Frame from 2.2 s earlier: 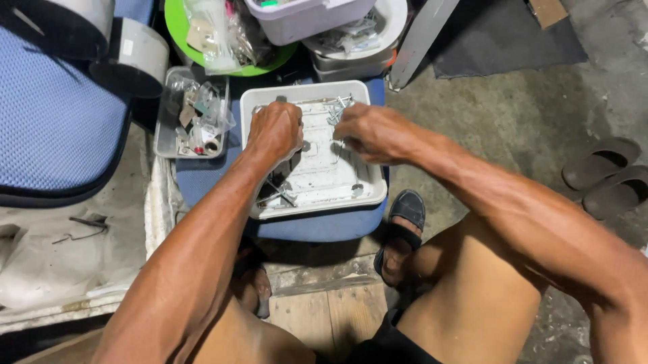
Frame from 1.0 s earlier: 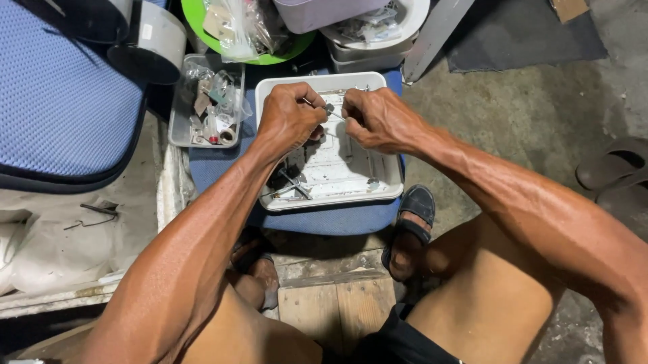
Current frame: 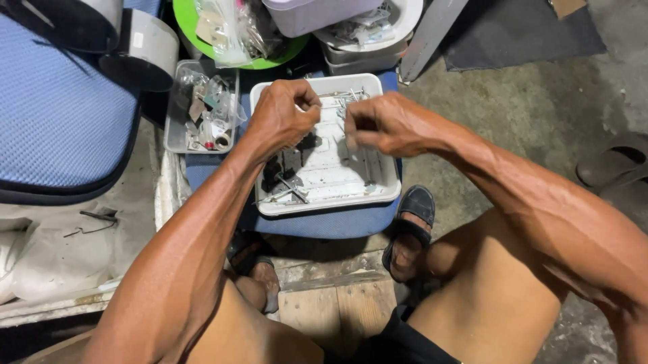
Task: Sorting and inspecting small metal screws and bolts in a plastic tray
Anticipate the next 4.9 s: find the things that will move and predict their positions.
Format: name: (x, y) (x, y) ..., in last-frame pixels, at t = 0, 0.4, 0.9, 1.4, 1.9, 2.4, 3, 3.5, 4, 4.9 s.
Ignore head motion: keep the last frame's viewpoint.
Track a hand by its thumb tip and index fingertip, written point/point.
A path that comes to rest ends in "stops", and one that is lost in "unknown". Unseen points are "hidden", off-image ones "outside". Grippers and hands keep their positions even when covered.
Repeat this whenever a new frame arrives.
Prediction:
silver roofing nail: (351, 145) (361, 183) stops
silver roofing nail: hidden hidden hidden (346, 105) (343, 109) (335, 106) (338, 153) (340, 183) stops
left hand: (317, 111)/(320, 108) (303, 115)/(298, 115) (321, 102)/(323, 103) (330, 101)/(335, 99) (330, 108)/(335, 106) (324, 98)/(326, 101) (315, 146)/(318, 136) (307, 135)/(310, 139) (324, 125)/(325, 124) (330, 124)/(332, 118)
right hand: (357, 145)/(357, 141) (374, 133)/(372, 130) (368, 110)/(374, 112) (352, 113)/(360, 120) (343, 112)/(358, 123) (331, 114)/(331, 95) (356, 139)/(353, 139) (356, 138)/(351, 134) (344, 117)/(341, 107) (339, 132)/(334, 125)

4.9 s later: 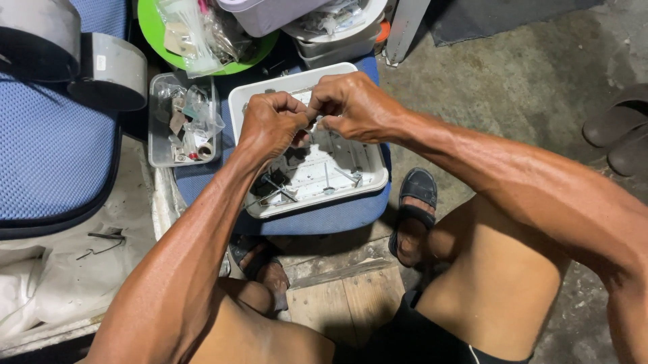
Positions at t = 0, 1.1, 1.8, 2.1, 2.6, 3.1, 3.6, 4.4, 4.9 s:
left hand: (308, 121)/(310, 115) (298, 144)/(301, 146) (309, 127)/(312, 125) (302, 115)/(303, 117) (309, 150)/(316, 137) (326, 169)/(329, 169) (281, 140)/(287, 134) (290, 127)/(297, 122) (295, 124)/(300, 119)
right hand: (318, 128)/(312, 122) (361, 129)/(359, 126) (325, 130)/(326, 134) (315, 131)/(305, 110) (355, 137)/(353, 133) (341, 134)/(335, 134) (339, 117)/(339, 124) (323, 121)/(319, 125) (318, 124)/(314, 123)

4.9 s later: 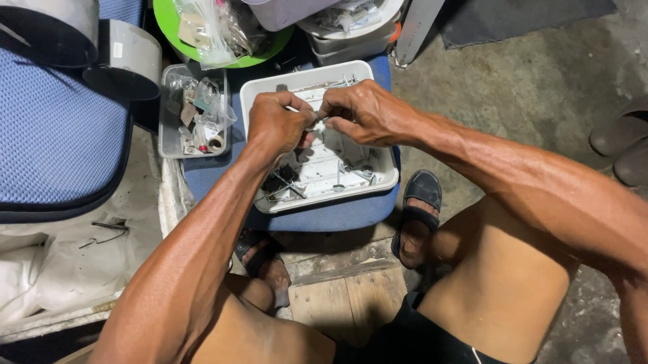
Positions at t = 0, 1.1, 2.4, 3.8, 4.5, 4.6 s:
silver roofing nail: hidden hidden hidden hidden (341, 101) (330, 111)
left hand: (308, 119)/(313, 115) (299, 149)/(299, 151) (305, 118)/(310, 115) (300, 116)/(295, 113) (298, 109)/(303, 116) (300, 111)/(305, 115)
right hand: (331, 121)/(326, 120) (358, 118)/(355, 120) (330, 122)/(329, 128) (345, 117)/(341, 111) (348, 97)/(341, 102) (342, 106)/(335, 112)

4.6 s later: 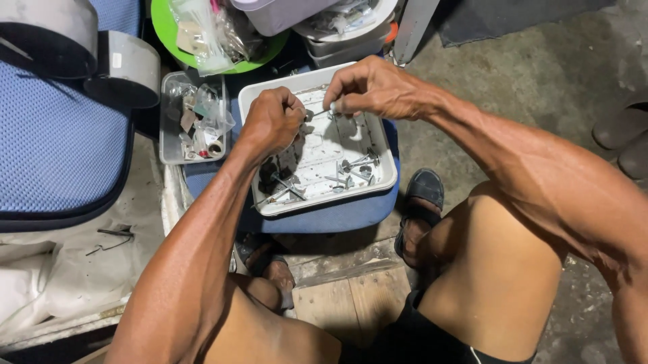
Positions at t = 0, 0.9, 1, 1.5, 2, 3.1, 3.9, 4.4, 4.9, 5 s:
silver roofing nail: hidden hidden hidden hidden hidden hidden (340, 96) (321, 103) (316, 105) (316, 107)
left hand: (295, 113)/(300, 117) (300, 120)/(302, 121) (300, 117)/(303, 121) (303, 115)/(304, 117) (304, 114)/(305, 117) (291, 125)/(293, 113) (280, 102)/(284, 110) (297, 97)/(297, 101) (295, 96)/(299, 100) (301, 97)/(304, 101)
right hand: (336, 106)/(329, 113) (326, 113)/(322, 121) (325, 115)/(319, 123) (332, 105)/(324, 112) (331, 108)/(323, 113) (343, 114)/(340, 110) (348, 99)/(345, 93) (331, 107)/(323, 107) (324, 113)/(317, 103) (323, 105)/(314, 92)

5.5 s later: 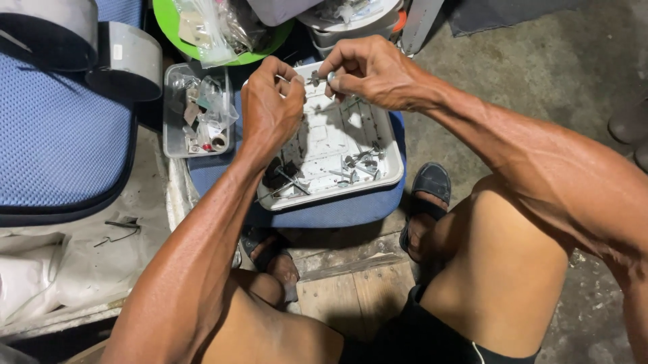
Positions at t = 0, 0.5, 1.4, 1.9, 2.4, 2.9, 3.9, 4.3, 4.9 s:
silver roofing nail: hidden hidden hidden hidden hidden (310, 104) (351, 139) hidden hidden
dark gray rubber washer: (315, 78) (323, 89) hidden hidden hidden hidden hidden hidden hidden
left hand: (295, 78)/(295, 85) (319, 94)/(318, 98) (298, 136)/(284, 120) (280, 124)/(278, 130) (277, 102)/(279, 111) (296, 102)/(295, 109) (270, 107)/(277, 105) (255, 113)/(271, 119) (298, 104)/(297, 106)
right hand: (329, 82)/(322, 81) (334, 81)/(323, 74) (370, 105)/(366, 107) (341, 103)/(347, 102) (333, 90)/(331, 96) (323, 103)/(323, 111) (350, 139)/(351, 143) (360, 104)/(368, 104) (330, 91)/(326, 92)

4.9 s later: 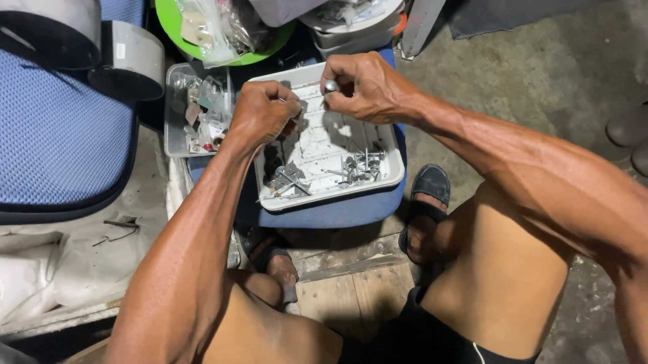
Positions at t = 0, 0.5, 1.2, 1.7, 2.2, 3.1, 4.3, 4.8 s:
silver roofing nail: (330, 87) (312, 99) (343, 139) hidden hidden hidden hidden hidden
left hand: (298, 106)/(297, 108) (302, 105)/(302, 103) (295, 108)/(289, 95) (286, 103)/(289, 106) (300, 106)/(302, 106) (318, 98)/(320, 102) (286, 108)/(291, 113) (290, 109)/(297, 103)
right hand: (330, 93)/(327, 94) (319, 95)/(308, 100) (346, 149)/(340, 147) (371, 107)/(365, 103) (353, 70)/(352, 70) (338, 100)/(333, 102) (366, 108)/(359, 115) (341, 116)/(337, 113)

